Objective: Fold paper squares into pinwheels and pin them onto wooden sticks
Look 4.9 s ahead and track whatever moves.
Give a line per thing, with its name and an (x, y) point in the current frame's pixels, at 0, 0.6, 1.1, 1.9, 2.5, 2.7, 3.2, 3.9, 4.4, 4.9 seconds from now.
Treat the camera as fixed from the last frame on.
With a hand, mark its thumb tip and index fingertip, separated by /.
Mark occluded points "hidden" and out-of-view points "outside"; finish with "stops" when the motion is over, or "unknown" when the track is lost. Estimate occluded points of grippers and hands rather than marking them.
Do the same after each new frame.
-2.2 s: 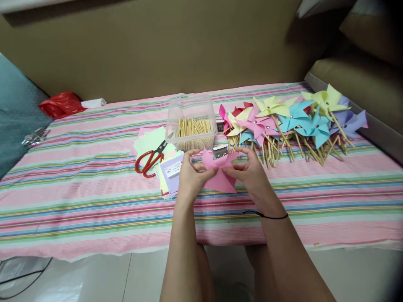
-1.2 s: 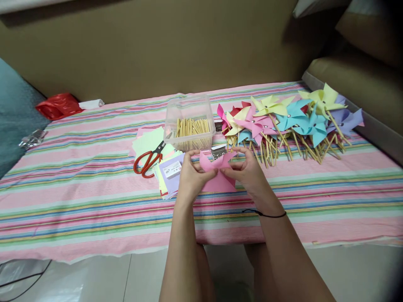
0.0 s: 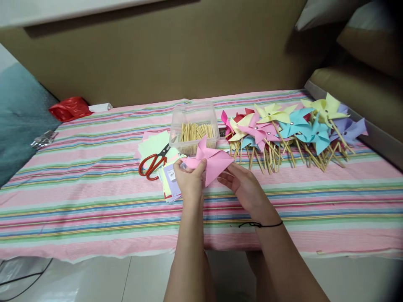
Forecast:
pink paper pinwheel: (207, 163) (215, 164) (220, 163) (225, 163) (224, 163) (224, 163) (226, 165) (221, 169) stops
left hand: (207, 158)/(186, 158) (216, 161)/(196, 159) (222, 162)/(202, 159) (229, 164)/(205, 153) (226, 163)/(203, 154) (226, 163)/(203, 154) (224, 163)/(203, 153) (220, 170)/(201, 157) stops
right hand: (227, 164)/(222, 163) (221, 164)/(220, 166) (222, 163)/(227, 173) (226, 161)/(234, 172) (227, 162)/(231, 170) (226, 162)/(231, 170) (226, 164)/(240, 175) (224, 168)/(240, 179) (225, 170)/(243, 180) (223, 170)/(239, 182)

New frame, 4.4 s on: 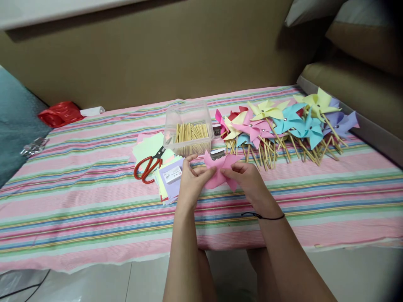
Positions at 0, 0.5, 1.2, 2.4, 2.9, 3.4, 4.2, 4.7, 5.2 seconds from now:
pink paper pinwheel: (219, 169) (217, 171) (207, 162) (202, 165) (193, 166) (193, 169) (196, 163) (204, 162) (208, 167)
small metal thumbtack: hidden hidden hidden hidden hidden hidden (227, 158) (233, 156) (211, 166)
left hand: (218, 168)/(199, 157) (218, 171)/(199, 159) (209, 162)/(187, 159) (201, 165)/(181, 162) (191, 166)/(172, 166) (192, 169)/(173, 168) (196, 162)/(175, 161) (204, 162)/(182, 160) (210, 165)/(189, 159)
right hand: (221, 169)/(239, 178) (219, 170)/(235, 181) (213, 166)/(222, 157) (232, 155)/(233, 155) (221, 160)/(219, 164) (221, 159)/(218, 164) (232, 156)/(235, 159) (235, 153)/(236, 152) (214, 167)/(214, 166)

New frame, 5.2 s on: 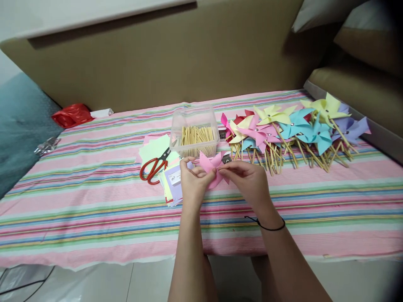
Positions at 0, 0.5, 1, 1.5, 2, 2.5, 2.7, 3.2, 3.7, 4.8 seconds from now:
right hand: (220, 170)/(220, 169) (220, 170)/(222, 171) (221, 171)/(223, 171) (221, 172)/(224, 173) (221, 170)/(236, 166) (220, 172)/(237, 161) (219, 173)/(238, 160) (221, 173)/(239, 159) (222, 173)/(240, 159) (226, 167)/(234, 156)

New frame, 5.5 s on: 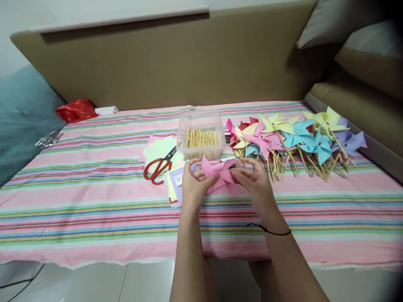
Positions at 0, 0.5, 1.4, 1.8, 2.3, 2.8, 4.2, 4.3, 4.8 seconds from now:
pink paper pinwheel: (221, 174) (213, 175) (201, 175) (200, 175) (211, 178) (225, 180) (227, 190) stops
wooden stick: hidden hidden hidden (198, 110) (226, 170) (236, 178) (234, 184) stops
left hand: (221, 173)/(201, 161) (214, 174)/(196, 163) (200, 173)/(188, 164) (198, 171)/(185, 161) (207, 171)/(194, 154) (220, 171)/(202, 150) (222, 170)/(195, 145) stops
right hand: (232, 170)/(240, 161) (227, 163)/(218, 155) (188, 135)/(191, 133) (198, 116)/(198, 121) (233, 179)/(227, 177) (249, 187)/(239, 183) (254, 195)/(238, 187) stops

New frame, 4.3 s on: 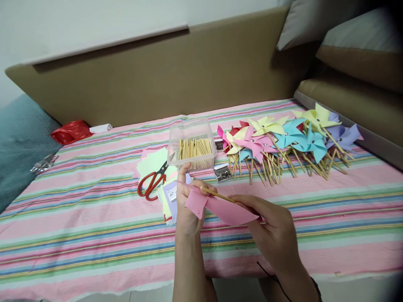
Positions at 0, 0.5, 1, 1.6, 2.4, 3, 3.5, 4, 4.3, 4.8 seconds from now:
pink paper pinwheel: (217, 206) (217, 207) (217, 204) (202, 170) (211, 169) (212, 168) (203, 174) stops
small metal thumbtack: hidden hidden hidden (202, 170) (211, 169) (212, 168) (203, 174) stops
left hand: (207, 186)/(184, 159) (208, 189)/(182, 159) (209, 189)/(182, 159) (191, 172)/(177, 168) (208, 181)/(198, 172) (211, 182)/(203, 173) (206, 178)/(195, 172) stops
right hand: (249, 210)/(229, 201) (249, 212)/(229, 202) (240, 210)/(227, 202) (231, 214)/(231, 219) (237, 210)/(237, 214) (237, 210)/(237, 212) (238, 211)/(238, 213) (238, 212)/(239, 216) (237, 211)/(237, 214) (230, 216)/(231, 220)

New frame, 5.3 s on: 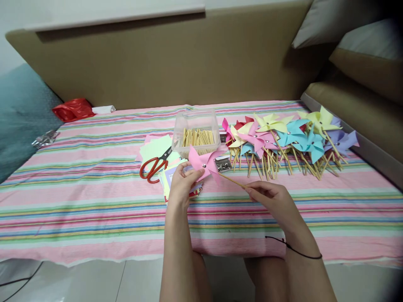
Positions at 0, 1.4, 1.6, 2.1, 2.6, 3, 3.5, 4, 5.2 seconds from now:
pink paper pinwheel: (205, 165) (212, 157) (212, 157) (211, 159) (215, 159) (215, 157) (223, 147) (295, 107) (289, 121)
wooden stick: (229, 180) (236, 174) (235, 173) (233, 174) (230, 181) (231, 179) (236, 172) (300, 132) hidden
small metal thumbtack: (204, 165) (212, 157) (212, 157) (211, 159) (215, 160) (215, 157) (223, 149) hidden hidden
left hand: (206, 169)/(194, 164) (209, 166)/(199, 161) (212, 169)/(199, 162) (200, 162)/(187, 159) (205, 164)/(194, 161) (209, 166)/(201, 163) (208, 160)/(205, 160) (209, 158)/(207, 162) (173, 190)/(165, 179)
right hand: (245, 189)/(245, 191) (251, 184)/(248, 186) (251, 184)/(249, 186) (249, 187)/(248, 190) (238, 197)/(237, 199) (238, 194)/(236, 194) (245, 188)/(242, 188) (301, 142)/(297, 148) (202, 182)/(204, 181)

